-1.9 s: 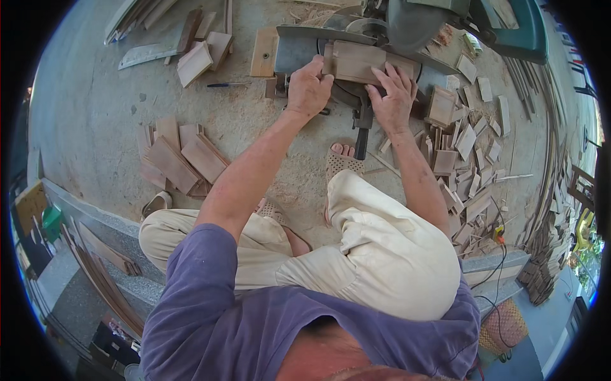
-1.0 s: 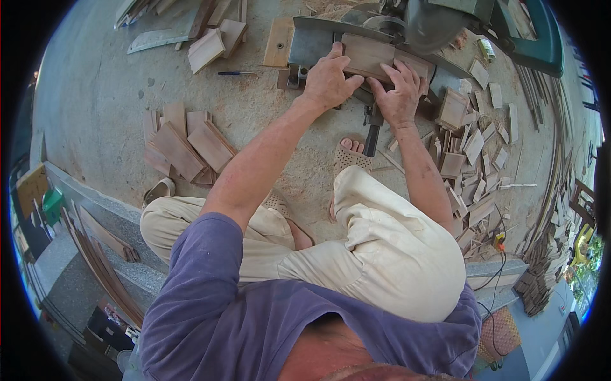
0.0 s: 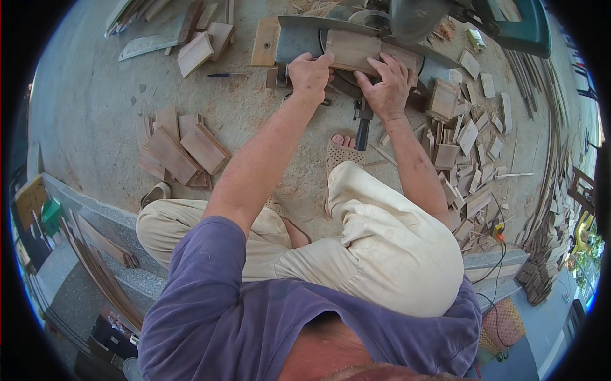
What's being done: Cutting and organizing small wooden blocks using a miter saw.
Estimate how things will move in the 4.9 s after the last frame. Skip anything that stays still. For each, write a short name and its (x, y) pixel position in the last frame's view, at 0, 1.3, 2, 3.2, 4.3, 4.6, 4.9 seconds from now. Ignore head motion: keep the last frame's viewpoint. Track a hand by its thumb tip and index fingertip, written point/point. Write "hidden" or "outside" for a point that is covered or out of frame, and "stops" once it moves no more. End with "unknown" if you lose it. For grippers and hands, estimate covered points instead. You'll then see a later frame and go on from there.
short pale wooden template block: (352, 51) (354, 51) (354, 51) (353, 52) (319, 77) (324, 78) (326, 80)
miter saw head with teal handle: (458, 13) (455, 36) (442, 58) (437, 65) outside stops
grooved wooden board: (391, 53) (385, 64) hidden hidden hidden hidden hidden
square wooden offcut: hidden hidden hidden hidden (395, 62) (404, 64) (425, 78)
left hand: (333, 56)/(321, 58) (327, 55)/(326, 61) (328, 56)/(326, 63) (329, 55)/(328, 61) (299, 87)/(293, 88) (309, 89)/(301, 89) (326, 95)/(320, 87)
right hand: (360, 76)/(370, 61) (520, 15)/(510, 5) (501, 70)/(502, 55) (491, 88)/(495, 71) (478, 79)/(476, 76) (362, 85)/(375, 70) (342, 90)/(349, 88)

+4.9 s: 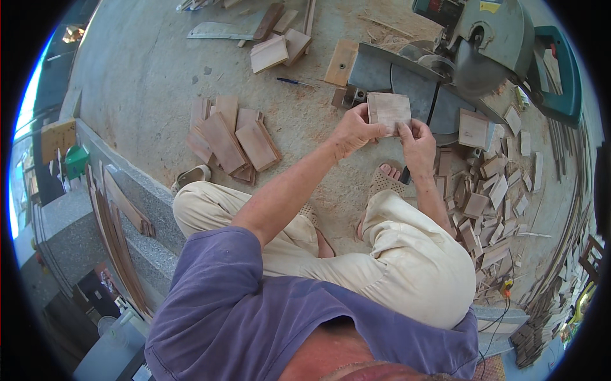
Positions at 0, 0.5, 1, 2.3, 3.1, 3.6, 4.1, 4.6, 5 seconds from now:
short pale wooden template block: (389, 112) (371, 132) (406, 93) (358, 155) (362, 157) (370, 150) (400, 124) (414, 94) (410, 88)
grooved wooden board: hidden (349, 103) (273, 56) stops
medium grooved wooden board: (258, 145) (258, 145) (258, 145) (339, 112) (407, 93) (405, 102) (411, 92) (411, 101) (410, 102)
left hand: (387, 126)/(381, 117) (340, 108)/(350, 106) (245, 87)/(242, 93) (331, 124)/(336, 110) (389, 111)/(380, 112) (386, 109)/(387, 98) (374, 89)/(366, 83) (391, 105)/(380, 89) (395, 100)/(386, 81)
right hand: (401, 125)/(406, 124) (385, 127)/(378, 125) (416, 105)/(412, 103) (369, 162)/(368, 165) (377, 165)/(373, 166) (385, 160)/(383, 161) (412, 137)/(407, 138) (429, 117)/(442, 106) (413, 112)/(424, 94)

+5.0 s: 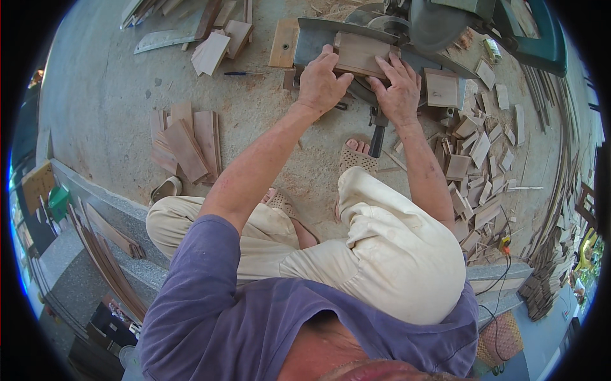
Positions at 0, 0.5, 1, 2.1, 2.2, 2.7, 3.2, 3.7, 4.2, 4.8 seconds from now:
miter saw head with teal handle: (475, 19) (475, 19) (475, 19) (475, 19) (475, 19) (475, 19) (483, 18) (454, 68) (447, 76) (446, 78)
medium grooved wooden board: (366, 70) (363, 70) (364, 69) (395, 70) (395, 69) (396, 64) (398, 65) hidden hidden hidden
left hand: (348, 70)/(335, 52) (343, 73)/(335, 54) (338, 62)/(330, 65) (345, 62)/(337, 62) (347, 63)/(337, 63) (349, 59)/(340, 60) (351, 62)/(336, 57) (354, 62)/(346, 62) stops
right hand: (371, 80)/(380, 58) (367, 78)/(379, 56) (367, 78)/(378, 56) (388, 91)/(400, 76) (390, 90)/(401, 76) (388, 85)/(402, 72) unknown

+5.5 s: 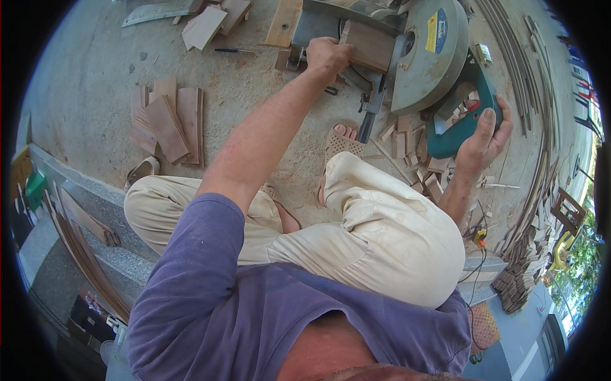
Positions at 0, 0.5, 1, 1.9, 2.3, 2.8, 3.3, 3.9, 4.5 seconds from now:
short pale wooden template block: (368, 47) (359, 56) (356, 97) (323, 99) (414, 85) (352, 60) (345, 51) (402, 121) (400, 111)
miter saw head with teal handle: (442, 74) (477, 38) (479, 27) stops
medium grooved wooden board: hidden hidden hidden (278, 88) (200, 33) stops
long brown wooden board: (167, 129) (167, 129) (167, 129) (167, 129) (166, 126) (166, 124) (210, 82) (360, 59) (371, 49)
left hand: (351, 50)/(344, 52) (342, 58)/(338, 60) (343, 112)/(331, 102) (275, 88)/(276, 84) (182, 47)/(188, 45) (179, 122)/(164, 133) (216, 84)/(219, 81) (356, 60)/(359, 65) (363, 52)/(357, 72)
right hand: (490, 111)/(495, 97) (546, 44)/(534, 26) (386, 110)/(381, 104) (327, 94)/(328, 86) (422, 90)/(421, 86) (359, 72)/(356, 66) (351, 68)/(345, 71) (398, 141)/(391, 142) (399, 132)/(392, 132)

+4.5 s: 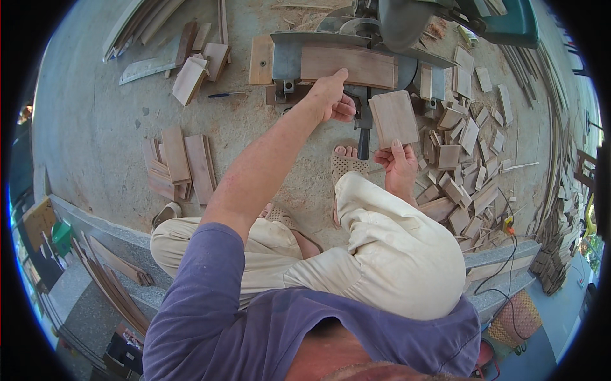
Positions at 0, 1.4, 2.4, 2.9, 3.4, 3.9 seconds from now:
short pale wooden template block: (394, 119) (334, 60) (330, 59) (335, 60) (339, 61) (341, 61)
long brown wooden board: (347, 66) (366, 61) (364, 58) (376, 69) stops
left hand: (344, 69)/(345, 89) (314, 84)/(299, 57) (312, 72)/(311, 77) (318, 68)/(312, 72) (324, 69)/(313, 71) (328, 70)/(318, 71)
right hand: (398, 141)/(391, 143) (348, 83)/(356, 65) (344, 83)/(351, 65) (375, 80)/(391, 66) (391, 89)/(406, 77) unknown

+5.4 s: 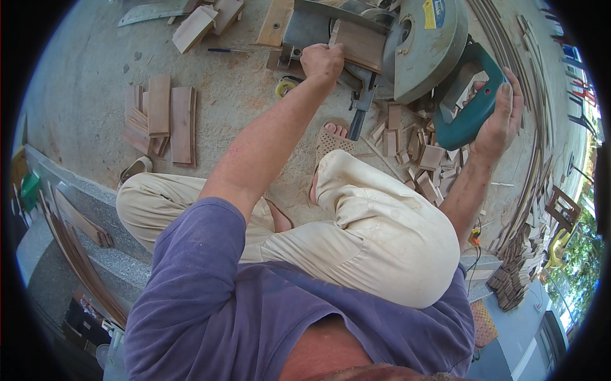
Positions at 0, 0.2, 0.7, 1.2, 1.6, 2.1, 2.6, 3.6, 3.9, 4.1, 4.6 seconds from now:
short pale wooden template block: (360, 44) (358, 44) (357, 45) (356, 59) (329, 110) (324, 58) (325, 105) (366, 101) (336, 113) (358, 117) (347, 116)
miter saw head with teal handle: (444, 63) (440, 67) (427, 68) (467, 13) outside stops
long reddish grooved wooden board: (183, 126) (183, 126) (183, 126) (183, 126) (183, 126) (183, 126) (185, 124) (201, 124) (213, 115) (216, 112) (228, 96)
left hand: (338, 49)/(335, 58) (339, 49)/(336, 58) (340, 50)/(334, 59) (341, 60)/(340, 60) (322, 120)/(305, 120) (178, 40)/(182, 43) (194, 129)/(177, 134) (202, 126)/(183, 130) (199, 110)/(197, 117) (226, 91)/(198, 103) (209, 86)/(210, 86)
right hand: (504, 86)/(501, 71) (497, 92)/(497, 77) (479, 109)/(486, 92) (548, 59)/(534, 40) (347, 117)/(335, 113) (342, 61)/(338, 59) (340, 104)/(338, 100) (380, 110)/(394, 100) (350, 122)/(365, 105) (369, 124)/(383, 106) (361, 129)/(374, 115)

